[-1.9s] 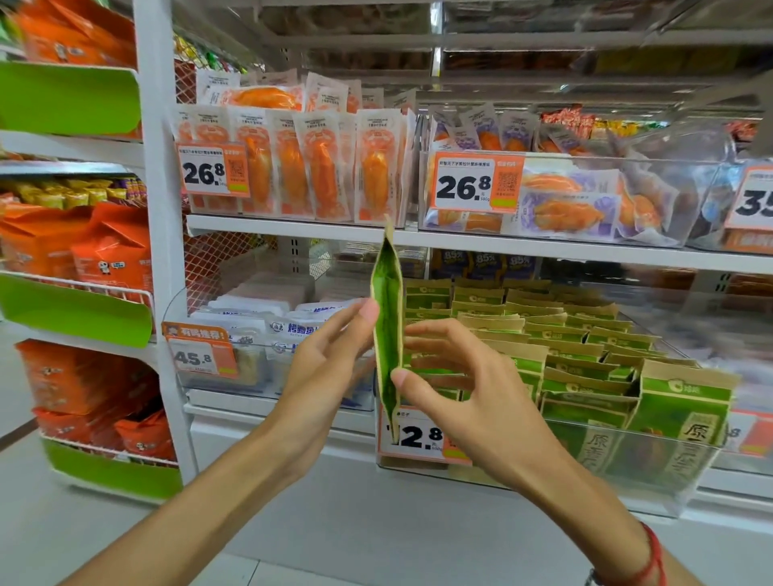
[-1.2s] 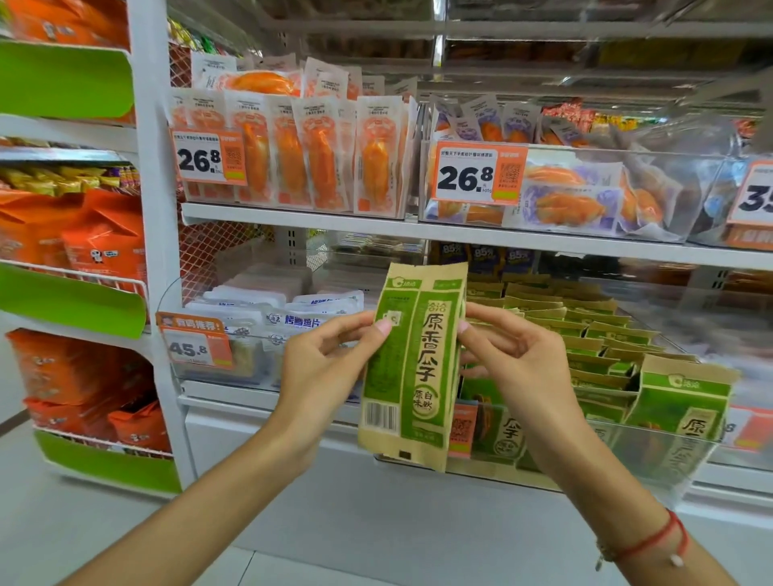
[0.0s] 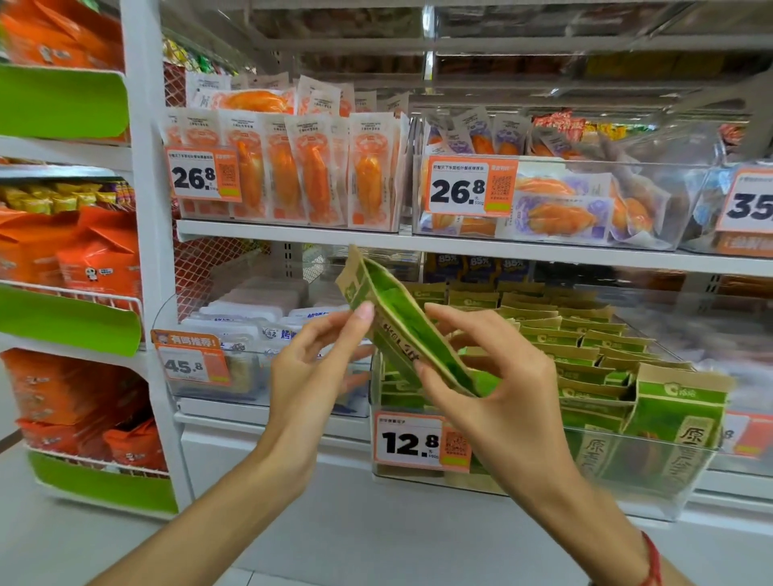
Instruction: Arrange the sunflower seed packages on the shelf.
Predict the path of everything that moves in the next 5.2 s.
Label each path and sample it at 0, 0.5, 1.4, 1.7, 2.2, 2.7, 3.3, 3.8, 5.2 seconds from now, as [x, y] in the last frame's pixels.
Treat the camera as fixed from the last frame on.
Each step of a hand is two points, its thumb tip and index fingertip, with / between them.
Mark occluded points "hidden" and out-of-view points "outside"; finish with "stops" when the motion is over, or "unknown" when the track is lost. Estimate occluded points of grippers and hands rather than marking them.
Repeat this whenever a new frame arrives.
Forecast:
green sunflower seed packet: [405, 329] [380, 321] [395, 341] [367, 280] [404, 281] [416, 284] [425, 289] [424, 289] hidden
green sunflower seed packet: hidden hidden hidden [480, 379] [480, 379] [480, 379] [480, 379] [480, 379] [496, 404]
left hand: [370, 316]/[365, 311] [367, 331]/[362, 299] [392, 362]/[387, 305] [357, 302]/[355, 263] [393, 291]/[398, 269] [413, 291]/[401, 297] [420, 277]/[417, 273] [408, 285]/[405, 299] [457, 362]/[449, 299]
right hand: [417, 361]/[419, 298] [393, 372]/[412, 300] [452, 351]/[448, 303] [440, 369]/[457, 323] [450, 371]/[462, 340] [451, 372]/[462, 342] [448, 367]/[457, 343] [449, 366]/[462, 348] [510, 372]/[506, 360]

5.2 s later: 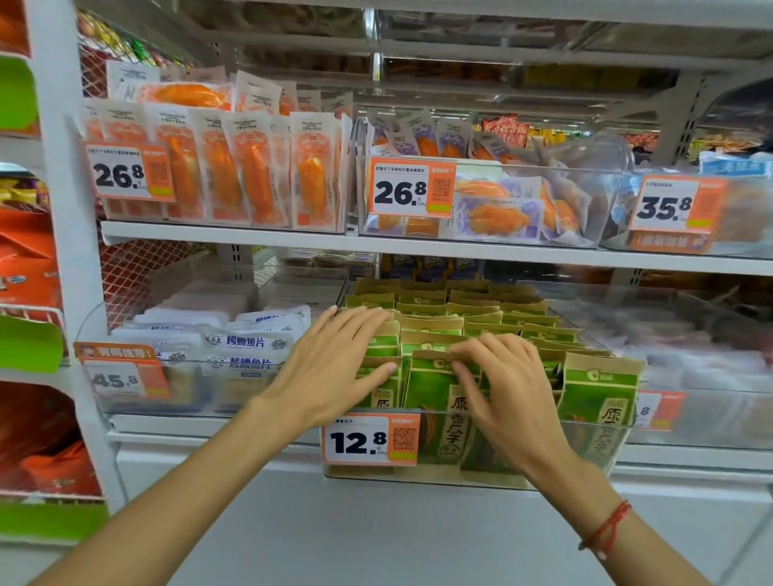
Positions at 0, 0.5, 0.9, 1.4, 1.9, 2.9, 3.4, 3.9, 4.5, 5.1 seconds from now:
green sunflower seed packet: [440, 399] [443, 360] [390, 289] [368, 401] [378, 422] [364, 377] [397, 352] [398, 396] [394, 502] [410, 489]
left hand: [402, 360]/[394, 299] [414, 384]/[424, 335] [398, 323]/[395, 299] [356, 397]/[363, 385] [355, 400]/[366, 401] [336, 366]/[348, 352] [375, 336]/[371, 320] [378, 379]/[357, 352] [417, 497]/[378, 487] [414, 477]/[417, 448]
right hand: [452, 367]/[448, 356] [475, 319]/[466, 304] [445, 312]/[484, 256] [394, 375]/[389, 359] [408, 371]/[402, 375] [368, 390]/[382, 353] [406, 356]/[412, 332] [412, 404]/[415, 370] [393, 541]/[399, 461] [397, 534]/[401, 437]

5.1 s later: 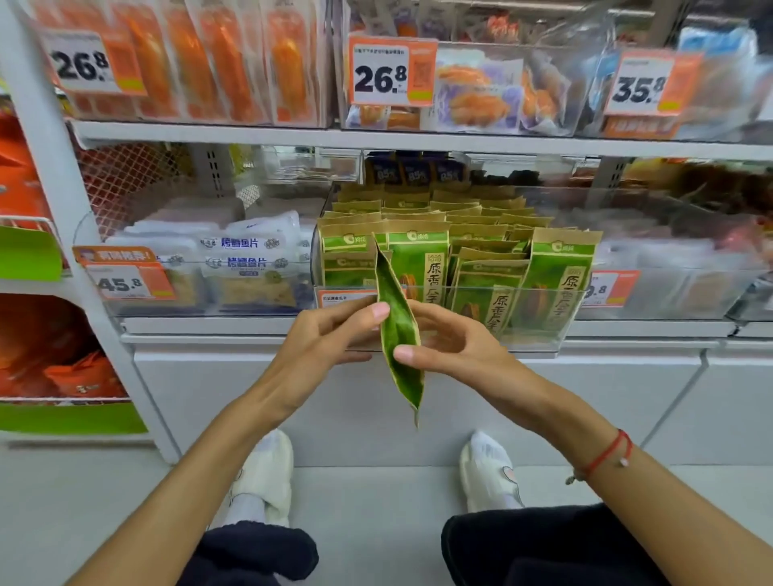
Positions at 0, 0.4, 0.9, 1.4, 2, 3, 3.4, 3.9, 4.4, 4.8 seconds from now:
green sunflower seed packet: [399, 329] [403, 312] [422, 324] [405, 300] [400, 298] [418, 280] [443, 171] [420, 221] [420, 262] [422, 268]
left hand: [401, 311]/[403, 300] [389, 310]/[398, 294] [399, 313]/[410, 293] [412, 287]/[381, 271] [395, 286]/[380, 269] [353, 268]/[359, 257] [357, 262]/[364, 253] [348, 260]/[357, 244] [349, 260]/[361, 245] [356, 264]/[364, 245]
right hand: [388, 356]/[390, 299] [408, 323]/[425, 290] [449, 283]/[445, 284] [383, 344]/[423, 277] [438, 290]/[413, 307] [432, 240]/[430, 241] [488, 157]/[483, 146] [425, 209]/[422, 183] [420, 243]/[417, 233] [410, 201]/[414, 211]

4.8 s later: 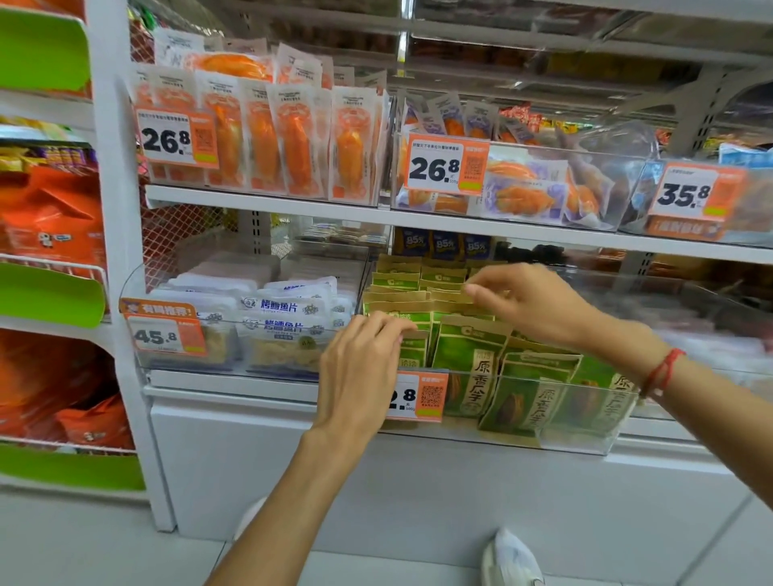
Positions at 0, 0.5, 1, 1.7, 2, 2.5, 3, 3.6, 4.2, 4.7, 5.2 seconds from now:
green sunflower seed packet: [459, 309] [463, 302] [546, 269] [435, 479] [423, 452] [422, 448] [453, 480] [458, 480] [449, 447] [414, 398] [433, 399]
left hand: [398, 343]/[410, 326] [396, 342]/[408, 327] [392, 358]/[409, 334] [450, 447]/[443, 441] [428, 423]/[421, 421] [405, 408]/[412, 415] [440, 436]/[423, 417] [491, 480]/[440, 413] [463, 444]/[429, 411] [439, 404]/[395, 377] [470, 419]/[433, 386]
right hand: [460, 288]/[461, 295] [462, 297]/[464, 303] [615, 240]/[602, 237] [467, 402]/[466, 413] [454, 419]/[446, 426] [443, 437]/[441, 437] [469, 405]/[464, 411] [472, 408]/[461, 414] [467, 414]/[457, 398] [445, 450]/[433, 414] [435, 469]/[446, 379]

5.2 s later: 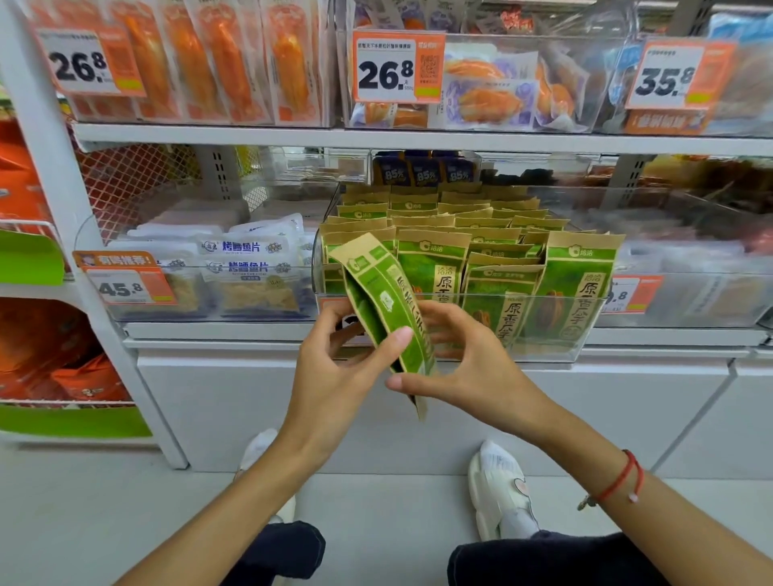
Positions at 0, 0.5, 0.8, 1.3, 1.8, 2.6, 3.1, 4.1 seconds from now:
green sunflower seed packet: [386, 317] [428, 351] [430, 347] [387, 310] [385, 301] [420, 308] [417, 316] [436, 156]
left hand: [418, 330]/[385, 303] [411, 360]/[411, 329] [408, 351]/[413, 325] [386, 320]/[370, 296] [381, 321]/[373, 292] [373, 296]/[389, 283] [389, 307]/[385, 280] [415, 233]/[429, 229]
right hand: [388, 380]/[405, 299] [450, 302]/[450, 291] [456, 299]/[455, 292] [414, 336]/[411, 312] [429, 316]/[424, 294] [423, 333]/[401, 298] [438, 313]/[430, 285] [451, 150]/[456, 140]

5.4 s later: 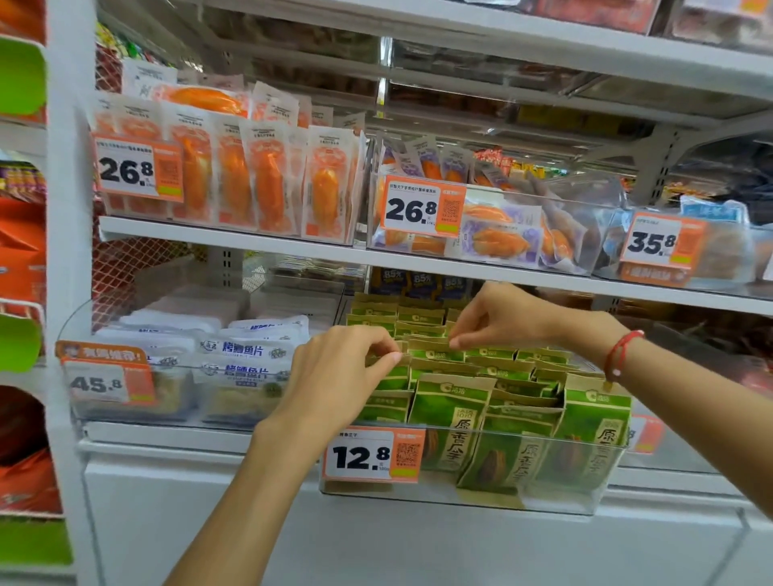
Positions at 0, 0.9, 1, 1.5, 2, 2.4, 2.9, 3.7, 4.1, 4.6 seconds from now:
green sunflower seed packet: [435, 353] [481, 293] [518, 283] [439, 525] [420, 508] [419, 550] [435, 564] [409, 485] [384, 454] [410, 484]
left hand: [405, 350]/[404, 349] [409, 333]/[405, 310] [416, 317]/[417, 306] [434, 484]/[432, 484] [407, 480]/[414, 480] [401, 480]/[407, 473] [420, 488]/[425, 475] [405, 487]/[402, 467] [382, 465]/[386, 445] [396, 483]/[385, 460]
right hand: [447, 341]/[446, 339] [517, 252]/[516, 254] [578, 240]/[572, 239] [474, 429]/[472, 461] [452, 449]/[443, 469] [436, 476]/[432, 492] [446, 464]/[448, 477] [440, 473]/[428, 456] [419, 523]/[422, 467] [424, 512]/[418, 442]

